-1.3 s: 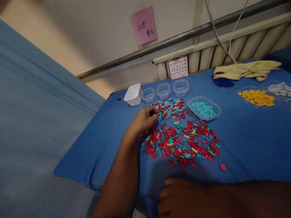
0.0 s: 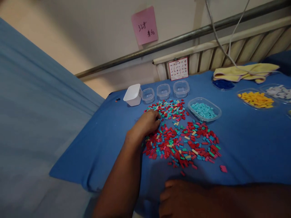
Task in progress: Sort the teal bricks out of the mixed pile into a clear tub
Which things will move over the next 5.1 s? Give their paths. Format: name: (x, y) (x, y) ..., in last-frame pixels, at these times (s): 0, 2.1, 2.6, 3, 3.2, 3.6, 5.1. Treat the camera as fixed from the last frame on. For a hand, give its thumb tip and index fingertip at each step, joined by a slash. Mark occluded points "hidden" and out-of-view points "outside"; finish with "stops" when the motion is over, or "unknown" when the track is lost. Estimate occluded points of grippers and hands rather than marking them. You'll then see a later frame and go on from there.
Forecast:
pile of mixed small bricks: (181, 137) (188, 134) (182, 136) stops
left hand: (158, 122)/(160, 125) (196, 142)/(188, 123) (179, 126)/(172, 113) (156, 131)/(152, 119) (145, 123)/(147, 121) (154, 124)/(158, 123) (167, 124)/(169, 127)

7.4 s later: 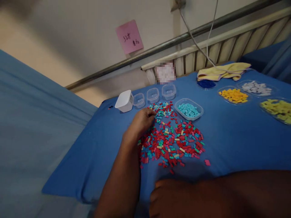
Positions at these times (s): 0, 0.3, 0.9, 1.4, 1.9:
left hand: (153, 117)/(158, 116) (153, 122)/(160, 118) (152, 126)/(152, 130) (152, 125)/(160, 125) (155, 121)/(160, 119)

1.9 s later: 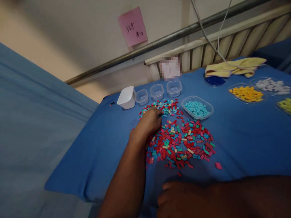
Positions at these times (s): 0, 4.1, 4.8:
left hand: (159, 119)/(164, 117) (167, 116)/(171, 115) (163, 114)/(166, 115)

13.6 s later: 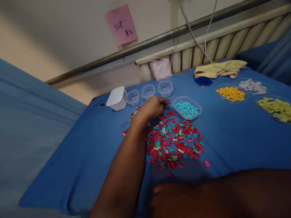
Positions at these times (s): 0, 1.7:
left hand: (160, 107)/(168, 105) (150, 112)/(153, 111)

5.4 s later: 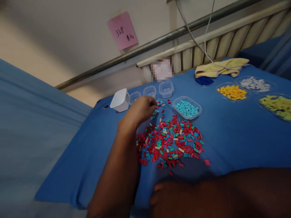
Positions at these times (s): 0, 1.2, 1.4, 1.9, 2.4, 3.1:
left hand: (153, 108)/(156, 109) (154, 119)/(158, 121) (157, 119)/(163, 118) (165, 108)/(167, 106) (159, 111)/(159, 114) (171, 101)/(173, 100)

